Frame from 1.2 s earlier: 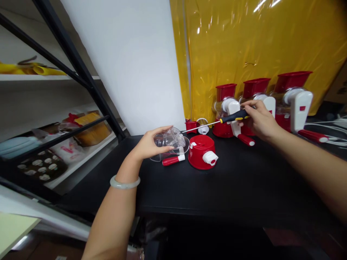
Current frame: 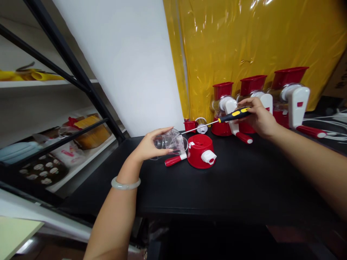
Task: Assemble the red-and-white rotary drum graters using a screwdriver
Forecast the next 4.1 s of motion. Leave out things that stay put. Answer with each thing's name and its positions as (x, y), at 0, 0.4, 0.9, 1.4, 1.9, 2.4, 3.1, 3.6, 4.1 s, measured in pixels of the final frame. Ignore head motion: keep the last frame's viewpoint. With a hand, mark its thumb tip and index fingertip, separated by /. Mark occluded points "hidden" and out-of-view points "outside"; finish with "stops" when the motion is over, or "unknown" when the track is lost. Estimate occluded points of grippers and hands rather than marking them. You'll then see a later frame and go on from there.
black and yellow screwdriver: (224, 118) (224, 121) (224, 121) (223, 120) (225, 117) (221, 123) (222, 150) (219, 151) (219, 151)
clear plastic grater housing: (171, 142) (171, 143) (171, 143) (171, 143) (169, 141) (161, 128) (167, 124) (186, 128) (196, 119)
left hand: (172, 152)/(173, 129) (171, 151)/(173, 128) (171, 151)/(173, 128) (172, 152)/(174, 128) (171, 149)/(176, 128) (153, 125)/(143, 110) (149, 121)/(155, 119) (163, 125)/(175, 124) (189, 149)/(184, 134)
right hand: (242, 109)/(242, 105) (240, 105)/(237, 112) (240, 105)/(237, 109) (236, 108)/(238, 110) (242, 101)/(242, 109) (227, 123)/(227, 118) (225, 157)/(220, 149) (203, 152)/(203, 119) (194, 107)/(182, 90)

